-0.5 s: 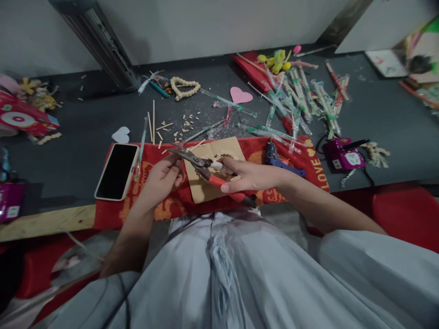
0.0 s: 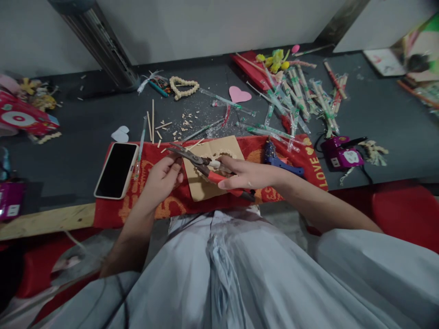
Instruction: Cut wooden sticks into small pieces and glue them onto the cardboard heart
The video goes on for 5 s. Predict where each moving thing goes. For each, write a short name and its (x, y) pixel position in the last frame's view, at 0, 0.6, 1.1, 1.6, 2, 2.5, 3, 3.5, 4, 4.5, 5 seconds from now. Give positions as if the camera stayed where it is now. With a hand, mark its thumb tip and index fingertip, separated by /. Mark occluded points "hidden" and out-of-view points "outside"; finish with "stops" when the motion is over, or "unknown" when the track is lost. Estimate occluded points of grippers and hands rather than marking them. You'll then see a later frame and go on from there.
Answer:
red-handled shears: (207, 171) (205, 170) (206, 169) (212, 151) (218, 146) (209, 156) (207, 168) (205, 174) (206, 174) (210, 177) (219, 179)
thin wooden stick: hidden hidden hidden hidden (185, 147) (190, 174) (179, 149) hidden hidden hidden hidden
left hand: (183, 165)/(182, 167) (193, 152)/(182, 158) (185, 156)/(181, 167) (171, 147)/(170, 154) (196, 149)/(196, 155) (213, 150)/(203, 162) (182, 152)/(189, 156) (183, 156)/(191, 158) (184, 149)/(190, 161) (194, 151)/(189, 162) (191, 166)/(193, 173)
right hand: (215, 187)/(221, 175) (209, 190)/(211, 168) (215, 184)/(217, 171) (216, 165)/(222, 164) (218, 161)/(226, 162) (216, 155)/(217, 165) (218, 176)/(221, 180) (215, 177)/(217, 183) (214, 179)/(218, 184) (212, 201)/(215, 179) (229, 196)/(227, 185)

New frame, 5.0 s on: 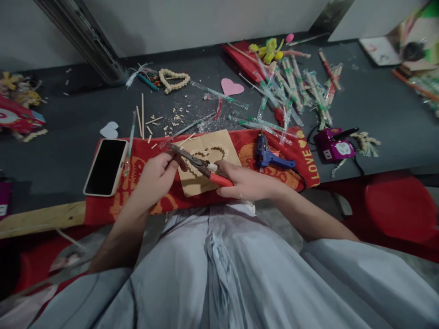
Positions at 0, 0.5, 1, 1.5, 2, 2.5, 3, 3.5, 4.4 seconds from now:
red-handled shears: (209, 174) (208, 175) (208, 182) (208, 181) (211, 189) (210, 191) (212, 186) (209, 182) (209, 180)
left hand: (179, 161)/(182, 168) (179, 161)/(181, 168) (177, 169)/(177, 180) (179, 167)/(181, 174) (184, 178)/(185, 185) (187, 176)/(189, 185) (177, 176)/(179, 186) (178, 170)/(173, 183) (180, 165)/(183, 170)
right hand: (217, 191)/(217, 179) (217, 191)/(220, 181) (218, 197)/(214, 182) (215, 195)/(217, 185) (223, 205)/(216, 185) (220, 208)/(221, 194) (222, 203)/(218, 186) (219, 197)/(219, 184) (220, 195)/(216, 178)

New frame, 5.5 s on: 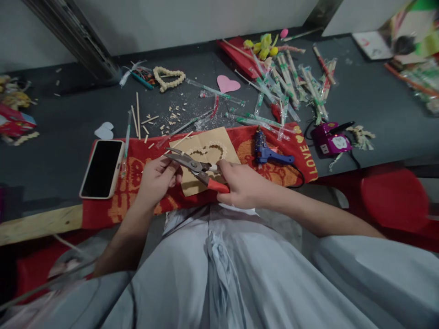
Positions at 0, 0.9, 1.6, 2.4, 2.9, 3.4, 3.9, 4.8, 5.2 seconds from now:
red-handled shears: (206, 178) (206, 178) (204, 176) (206, 175) (201, 174) (208, 173) (203, 176) (199, 157) (199, 158)
thin wooden stick: hidden hidden hidden hidden hidden hidden hidden (167, 164) (176, 180)
left hand: (181, 162)/(182, 170) (171, 168)/(176, 174) (175, 165)/(176, 173) (177, 165)/(176, 174) (175, 162)/(175, 167) (172, 164)/(178, 172) (172, 163)/(175, 171) (172, 150)/(176, 157) (190, 156)/(189, 168)
right hand: (219, 192)/(218, 177) (219, 190)/(209, 170) (215, 191)/(213, 177) (217, 187)/(204, 163) (212, 187)/(210, 170) (221, 187)/(207, 160) (214, 188)/(211, 169) (204, 162)/(211, 161) (207, 157)/(207, 160)

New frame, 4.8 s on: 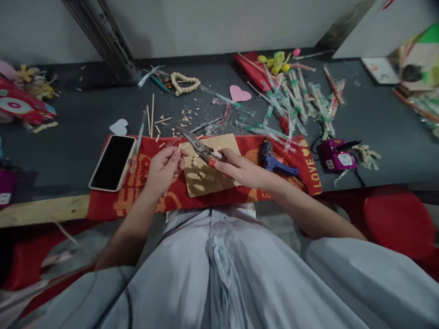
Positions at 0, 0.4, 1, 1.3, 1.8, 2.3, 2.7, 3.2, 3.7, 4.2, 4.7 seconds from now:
red-handled shears: (209, 159) (208, 160) (205, 174) (204, 177) (206, 177) (207, 175) (211, 175) (214, 173) (217, 174) (215, 174) (219, 176)
thin wooden stick: (178, 163) (186, 179) (175, 155) hidden hidden hidden hidden hidden hidden hidden (179, 175)
left hand: (185, 150)/(187, 157) (202, 157)/(198, 169) (180, 153)/(183, 161) (181, 158)/(190, 162) (180, 156)/(189, 158) unknown
right hand: (214, 165)/(220, 165) (216, 160)/(216, 163) (215, 181)/(212, 175) (215, 183)/(214, 181) (211, 188)/(211, 179) (211, 185)/(214, 179) (215, 189)/(219, 177) (221, 186)/(225, 178) (224, 188)/(222, 176) (222, 186)/(224, 176) (226, 189)/(221, 174)

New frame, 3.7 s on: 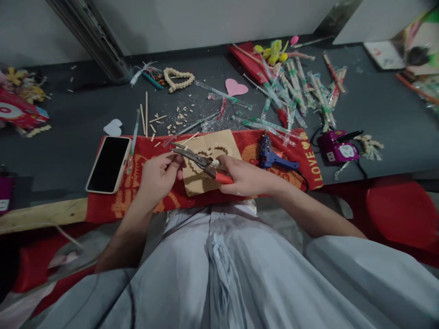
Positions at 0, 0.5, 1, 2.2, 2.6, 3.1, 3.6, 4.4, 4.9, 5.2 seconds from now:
left hand: (182, 158)/(181, 172) (180, 159)/(178, 170) (183, 159)/(182, 174) (183, 158)/(184, 171) (184, 158)/(184, 169) (191, 166)/(182, 172) (184, 160)/(183, 169) (186, 158)/(189, 166) (184, 160)/(183, 170) (185, 158)/(185, 169)
right hand: (221, 186)/(219, 174) (219, 184)/(221, 173) (223, 187)/(218, 172) (220, 185)/(220, 172) (222, 185)/(220, 171) (225, 183)/(217, 164) (220, 182)/(221, 169) (224, 183)/(220, 165) (222, 185)/(221, 173) (225, 183)/(217, 164)

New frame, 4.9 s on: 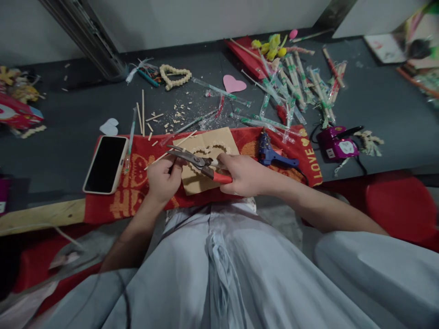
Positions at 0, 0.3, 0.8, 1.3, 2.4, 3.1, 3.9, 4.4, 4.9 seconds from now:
red-handled shears: (211, 173) (215, 170) (217, 171) (211, 169) (213, 171) (210, 159) (206, 150) (205, 155) (210, 156)
left hand: (181, 159)/(181, 170) (182, 158)/(182, 168) (191, 166)/(181, 171) (182, 162)/(182, 167) (180, 162)/(177, 173) (178, 151)/(177, 162) (175, 142)/(177, 151) (175, 147)/(176, 151) (176, 153)/(172, 158)
right hand: (221, 184)/(220, 172) (223, 182)/(216, 163) (226, 182)/(219, 165) (219, 180)/(220, 168) (220, 185)/(219, 172) (220, 178)/(219, 165) (216, 170)/(212, 163) (216, 169)/(212, 152) (219, 168)/(206, 146)

